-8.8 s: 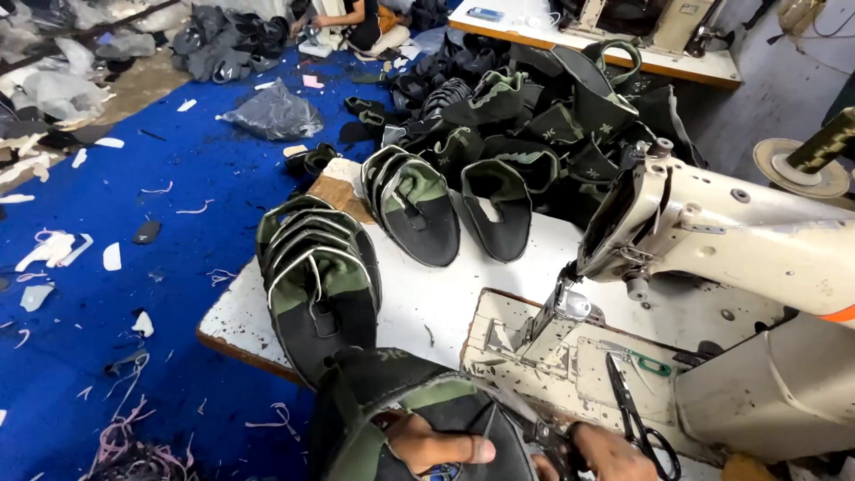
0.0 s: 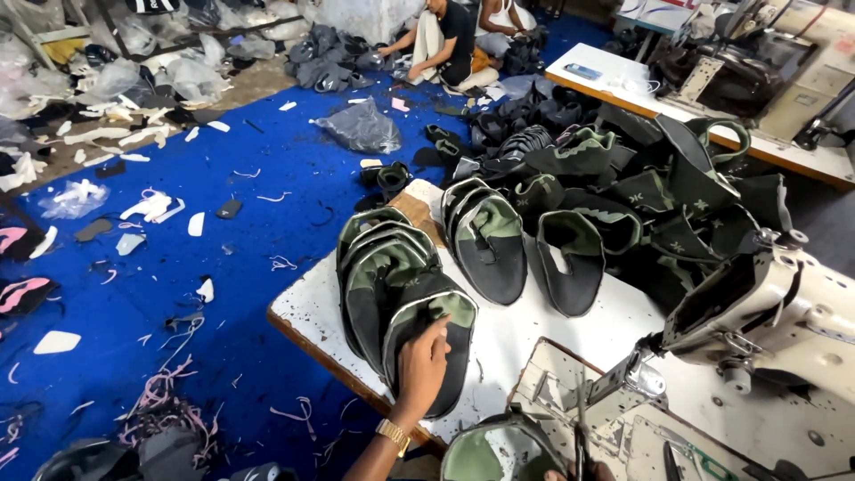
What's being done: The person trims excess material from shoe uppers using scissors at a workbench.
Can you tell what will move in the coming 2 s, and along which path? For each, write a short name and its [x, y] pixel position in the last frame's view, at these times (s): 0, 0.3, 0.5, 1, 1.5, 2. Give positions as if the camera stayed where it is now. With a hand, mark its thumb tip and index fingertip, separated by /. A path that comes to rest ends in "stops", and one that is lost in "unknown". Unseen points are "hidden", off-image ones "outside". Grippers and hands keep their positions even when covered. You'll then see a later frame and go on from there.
large black-handled scissors: hidden [553, 424] [520, 383] [490, 346] [493, 349] [496, 351]

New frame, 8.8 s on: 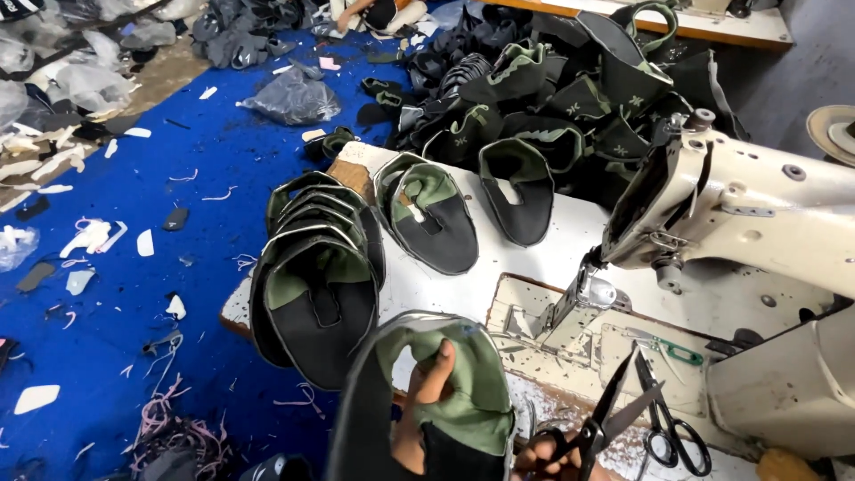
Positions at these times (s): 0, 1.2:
black and green shoe upper: [427, 401] [506, 435]
left hand: [444, 341]/[460, 343] [514, 408]/[503, 373]

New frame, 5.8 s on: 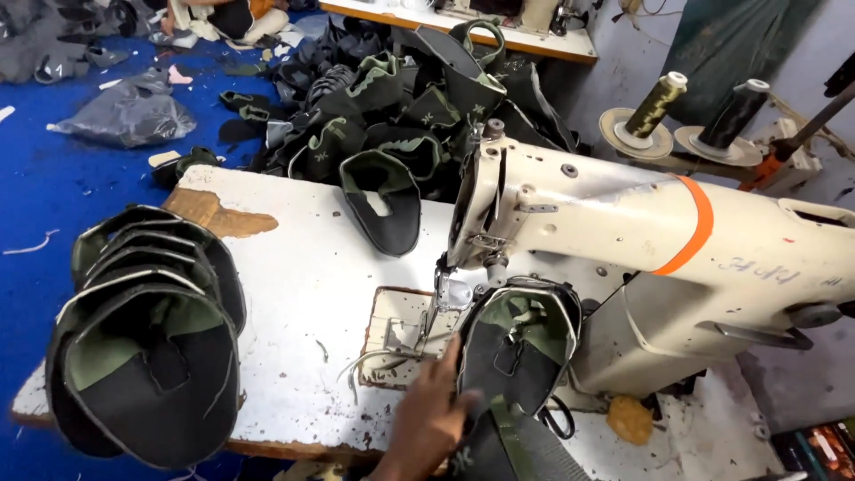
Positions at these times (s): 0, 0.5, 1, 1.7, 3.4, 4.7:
large black-handled scissors: hidden [467, 428] [435, 441] [422, 425] [438, 431] [445, 429]
black and green shoe upper: hidden [380, 444] [359, 443] [332, 441] [371, 434] [358, 450]
left hand: [477, 395]/[450, 336] [361, 388]/[391, 373] unknown

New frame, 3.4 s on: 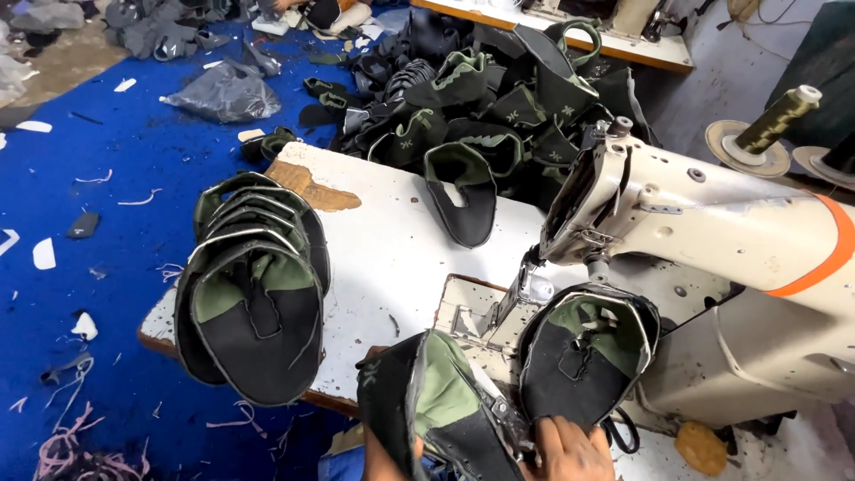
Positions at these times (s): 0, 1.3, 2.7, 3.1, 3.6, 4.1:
black and green shoe upper: [430, 412] [432, 421] [336, 415] [407, 423] [401, 419] [412, 420]
left hand: outside/[363, 453] [427, 433]/[429, 382] [409, 372]/[419, 369] [409, 369]/[408, 361] [404, 370]/[402, 359] [419, 369]/[418, 364]
right hand: [521, 453]/[543, 417] [523, 439]/[542, 417] [513, 437]/[532, 423] [524, 427]/[561, 407] [536, 436]/[563, 409] [533, 427]/[566, 409]

